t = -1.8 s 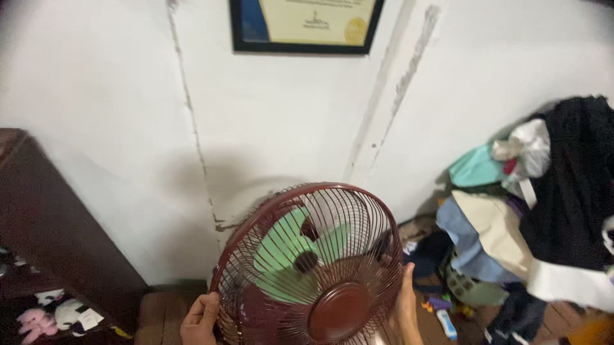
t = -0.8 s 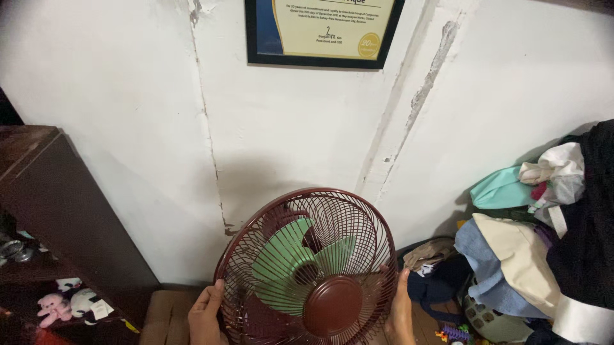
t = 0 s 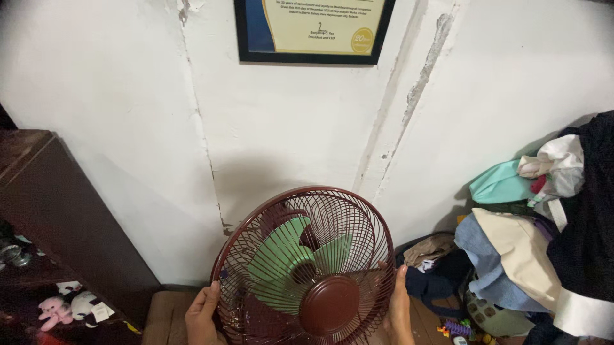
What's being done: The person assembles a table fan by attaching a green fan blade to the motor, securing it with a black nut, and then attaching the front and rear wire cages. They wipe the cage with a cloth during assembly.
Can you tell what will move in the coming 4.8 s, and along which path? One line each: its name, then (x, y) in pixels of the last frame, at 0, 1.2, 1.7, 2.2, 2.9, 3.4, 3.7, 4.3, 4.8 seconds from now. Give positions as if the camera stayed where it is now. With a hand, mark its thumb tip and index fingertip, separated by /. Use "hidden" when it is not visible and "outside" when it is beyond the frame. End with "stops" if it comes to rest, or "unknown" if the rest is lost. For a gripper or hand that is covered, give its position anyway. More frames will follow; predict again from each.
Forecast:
maroon table fan with green blades: (305, 269) (306, 271) (309, 270) (308, 270) (306, 276) (303, 272) (312, 265) (314, 264) (336, 256)
left hand: (213, 281)/(218, 301) (219, 287)/(211, 292) (229, 286)/(216, 301) (225, 286)/(218, 273) (267, 239)/(263, 223) (262, 237)/(260, 222) (269, 232)/(268, 216) (275, 235)/(272, 218) (220, 313)/(221, 273)
right hand: (405, 268)/(379, 266) (399, 265)/(378, 256) (404, 267)/(383, 258) (397, 271)/(381, 260) (381, 272)/(359, 265) (374, 270)/(357, 263) (363, 284)/(345, 277) (346, 283)/(333, 277) (406, 266)/(391, 259)

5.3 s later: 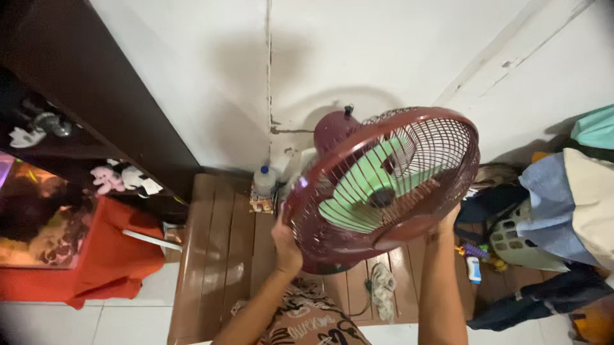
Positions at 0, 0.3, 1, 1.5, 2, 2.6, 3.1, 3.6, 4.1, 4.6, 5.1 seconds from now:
maroon table fan with green blades: (376, 190) (374, 191) (358, 182) (351, 187) (348, 187) (352, 184) (353, 185) (353, 186) (363, 176) (369, 188) (367, 202)
left hand: (288, 227)/(296, 203) (274, 220)/(287, 212) (249, 225)/(271, 206) (242, 237)/(266, 216) (246, 232)/(254, 213) (426, 126)/(387, 85) (421, 132)/(385, 100) (421, 139)/(387, 108) (341, 167)/(295, 111) (337, 193)/(306, 148) (336, 245)/(306, 186)
right hand: (458, 188)/(437, 175) (460, 195)/(444, 181) (431, 207)/(412, 192) (379, 216)/(361, 206) (379, 220)/(360, 213) (368, 228)/(349, 227) (370, 228)/(355, 226) (372, 229)/(358, 224) (475, 165)/(462, 151) (484, 152)/(453, 151) (492, 199)/(462, 182)

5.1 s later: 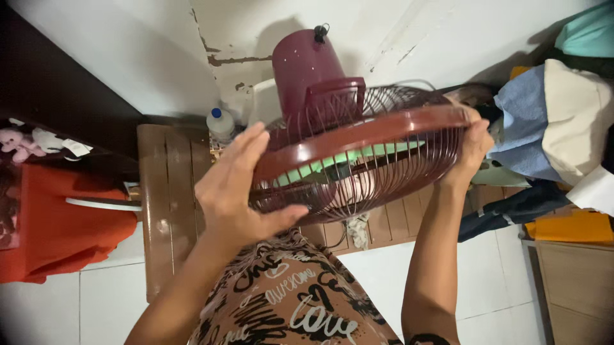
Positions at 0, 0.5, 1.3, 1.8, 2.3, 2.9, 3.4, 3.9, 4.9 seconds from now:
maroon table fan with green blades: (343, 144) (347, 157) (382, 175) stops
black power cord: (340, 243) (340, 243) (340, 243) (340, 243) (336, 232) (310, 248) (245, 148) (426, 38) (443, 76)
left hand: (309, 203)/(262, 133) (317, 223)/(272, 161) (220, 218)/(215, 185) (244, 232)/(237, 235) (295, 249)/(293, 250) (298, 257)/(304, 231) (202, 152)/(203, 147) (253, 91)/(249, 85) outside/(338, 2)
right hand: (487, 123)/(450, 105) (481, 148)/(448, 119) (413, 201)/(411, 195) (338, 234)/(342, 229) (344, 239)/(341, 228) (303, 258)/(304, 249) (318, 133)/(315, 120) unknown

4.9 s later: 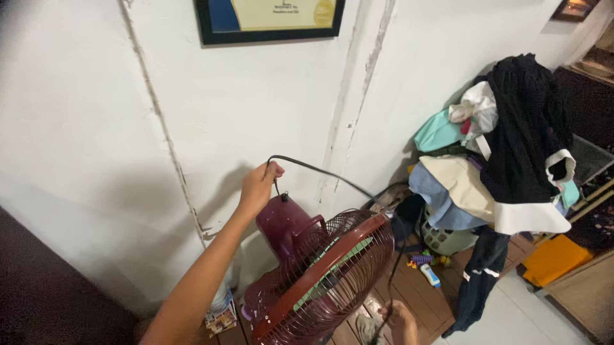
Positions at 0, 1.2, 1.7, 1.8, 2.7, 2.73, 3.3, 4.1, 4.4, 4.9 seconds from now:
maroon table fan with green blades: (317, 273) (317, 273) (317, 273) (317, 273) (317, 273) (317, 273) (322, 259) (309, 256) (316, 253) (343, 289)
black power cord: (360, 190) (423, 187) (484, 244) (468, 283) (479, 336) (481, 331) (430, 278) (375, 280) (389, 219) (459, 237)
left hand: (273, 161)/(279, 171) (360, 199)/(357, 200) (435, 208)/(424, 198) (458, 231)/(445, 228) (357, 341)/(359, 326) (343, 316)/(345, 301) (302, 216)/(299, 216) (310, 215)/(291, 232) (313, 226)/(301, 244) (349, 279)/(330, 289)
right hand: (394, 294)/(384, 294) (457, 205)/(434, 202) (496, 266)/(480, 253) (481, 283)/(468, 271) outside/(475, 339) outside/(474, 329) (438, 315)/(426, 297) (365, 262)/(358, 258) (395, 236)/(386, 236) (487, 268)/(471, 260)

